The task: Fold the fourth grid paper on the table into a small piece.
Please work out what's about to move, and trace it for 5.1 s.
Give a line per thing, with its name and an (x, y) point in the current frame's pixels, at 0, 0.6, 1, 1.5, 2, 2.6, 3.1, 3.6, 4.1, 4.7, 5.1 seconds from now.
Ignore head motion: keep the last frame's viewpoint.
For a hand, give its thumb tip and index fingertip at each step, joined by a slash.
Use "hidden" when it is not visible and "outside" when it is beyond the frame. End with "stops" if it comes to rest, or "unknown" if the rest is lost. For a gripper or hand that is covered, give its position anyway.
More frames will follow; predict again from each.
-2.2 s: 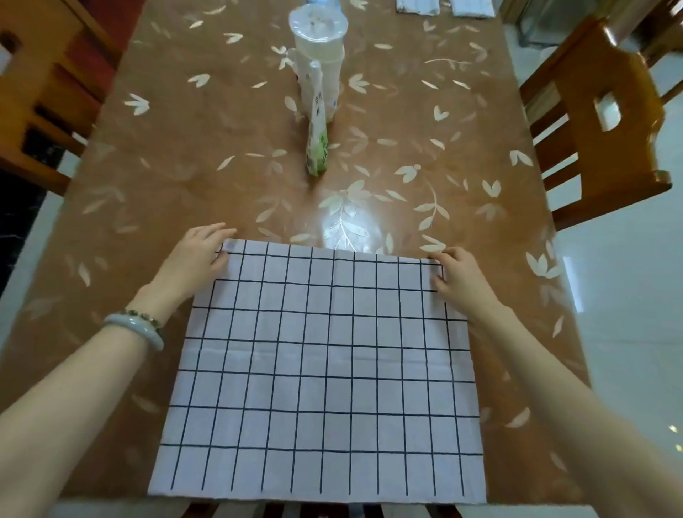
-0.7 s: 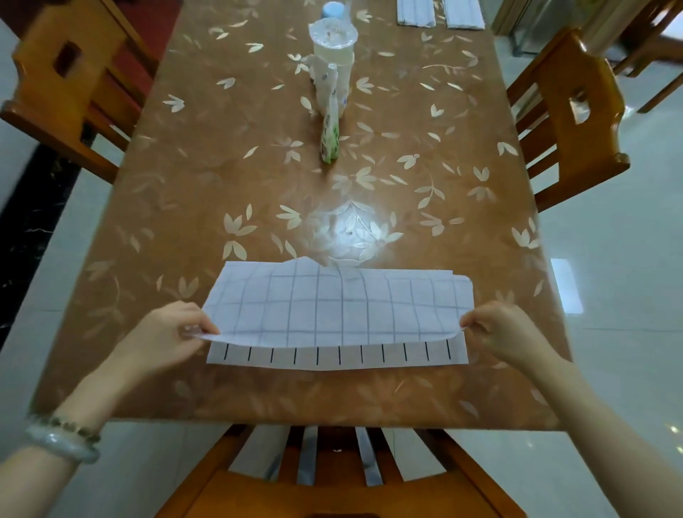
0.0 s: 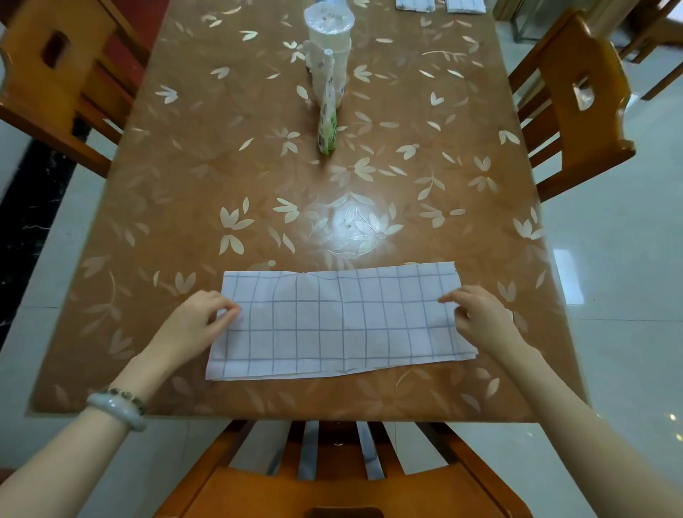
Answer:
white grid paper: (341, 321) (337, 321) (336, 319) (340, 311) (340, 311) (340, 311) (340, 311) (344, 310) (293, 301) (337, 306) (351, 308)
left hand: (236, 313)/(240, 315) (288, 266)/(291, 270) (280, 262)/(278, 266) (319, 314)/(310, 284) (280, 296)/(257, 266) (318, 313)/(300, 283) (254, 305)/(217, 283) (244, 304)/(224, 305) (180, 288)/(180, 282) (303, 270)/(312, 267) (390, 295)/(386, 292)
right hand: (464, 310)/(443, 303) (326, 274)/(324, 276) (332, 269)/(334, 273) (342, 305)/(342, 279) (416, 281)/(419, 260) (353, 310)/(353, 289) (413, 296)/(421, 278) (350, 314)/(351, 281) (303, 317)/(306, 281) (341, 296)/(346, 264) (414, 299)/(413, 283)

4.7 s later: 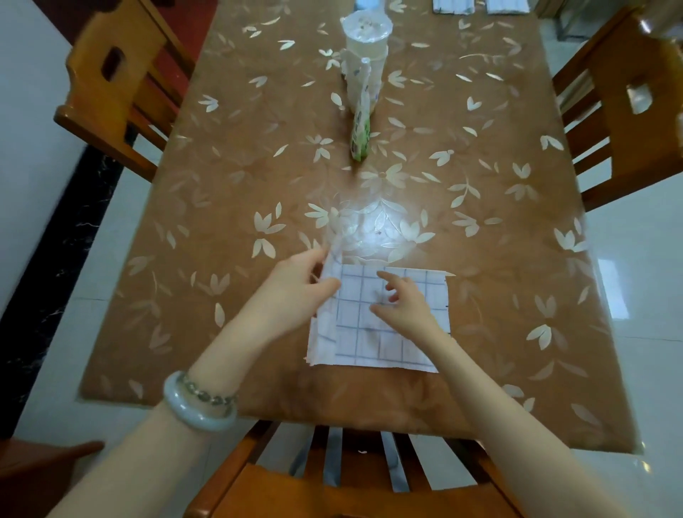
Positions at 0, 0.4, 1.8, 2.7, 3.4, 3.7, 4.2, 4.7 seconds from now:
white grid paper: (368, 315) (380, 316) (385, 318) (385, 318) (385, 318) (385, 317) (364, 318) (366, 319)
left hand: (337, 278)/(345, 275) (421, 305)/(417, 301) (367, 300)/(345, 266) (328, 355)/(318, 298) (344, 315)/(317, 282) (336, 304)/(329, 276) (310, 312)/(314, 288) (320, 329)/(325, 277)
right hand: (370, 303)/(377, 271) (446, 310)/(444, 293) (418, 305)/(436, 280) (416, 308)/(434, 277) (384, 330)/(386, 294) (384, 329)/(385, 292) (365, 333)/(366, 294) (353, 343)/(362, 269)

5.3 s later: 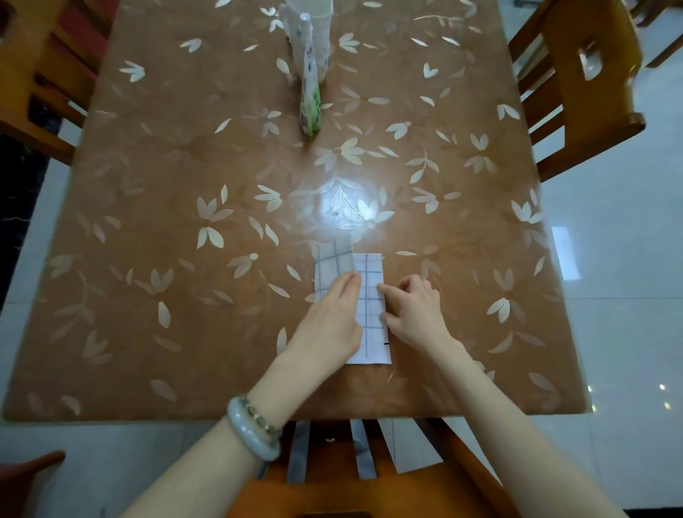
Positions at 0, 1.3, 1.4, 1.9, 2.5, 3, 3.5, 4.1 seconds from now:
left hand: (350, 312)/(357, 264) (346, 295)/(329, 261) (347, 297)/(329, 261) (353, 303)/(344, 258) (337, 347)/(319, 304) (361, 319)/(346, 283) (338, 290)/(308, 250) (342, 308)/(345, 296)
right hand: (386, 314)/(381, 287) (357, 288)/(371, 264) (357, 290)/(371, 262) (355, 292)/(358, 261) (345, 318)/(353, 277) (358, 333)/(371, 294) (357, 333)/(370, 295) (366, 309)/(366, 287)

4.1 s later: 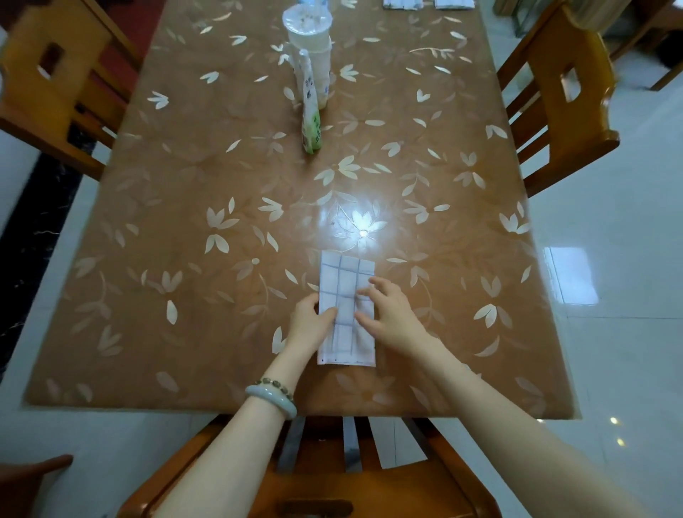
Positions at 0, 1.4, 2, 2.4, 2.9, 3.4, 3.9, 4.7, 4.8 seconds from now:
white grid paper: (347, 309) (548, 504) outside outside outside outside outside outside outside
left hand: (334, 308)/(337, 298) (479, 447)/(484, 443) outside outside outside outside outside outside outside
right hand: (355, 310)/(358, 290) outside outside outside outside outside outside outside outside

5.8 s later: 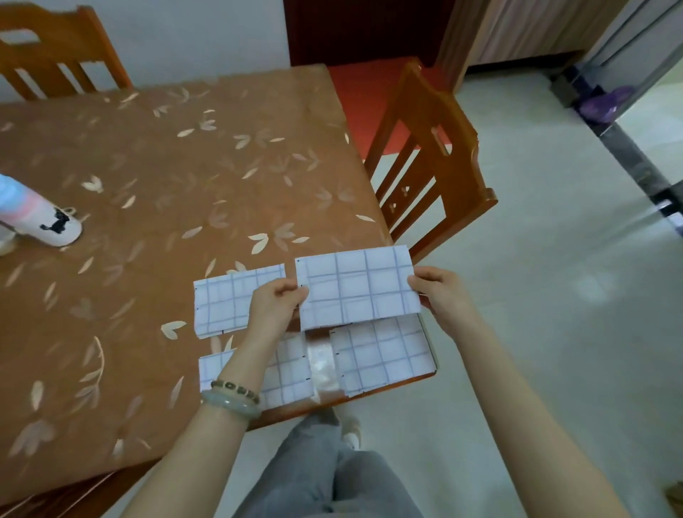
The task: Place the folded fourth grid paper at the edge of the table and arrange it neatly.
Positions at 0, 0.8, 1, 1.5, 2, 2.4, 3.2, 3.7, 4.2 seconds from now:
white grid paper: (356, 286) (357, 273) (358, 272) (351, 273) stops
folded white grid paper: (239, 300) (239, 300) (239, 300) (239, 300) (246, 296) (255, 299) stops
left hand: (307, 288)/(304, 287) (320, 282)/(312, 281) (321, 281)/(312, 280) (223, 304)/(222, 299) (200, 325)/(208, 301) (210, 328)/(212, 307) (262, 317)/(232, 296) (256, 372)/(237, 341) (270, 379)/(256, 351)
right hand: (409, 280)/(402, 274) (399, 270)/(396, 266) (399, 267)/(398, 264) (370, 271)/(363, 261) (287, 306)/(277, 292) (305, 311)/(289, 295) (362, 295)/(366, 269) (381, 355)/(376, 324) (374, 360)/(373, 332)

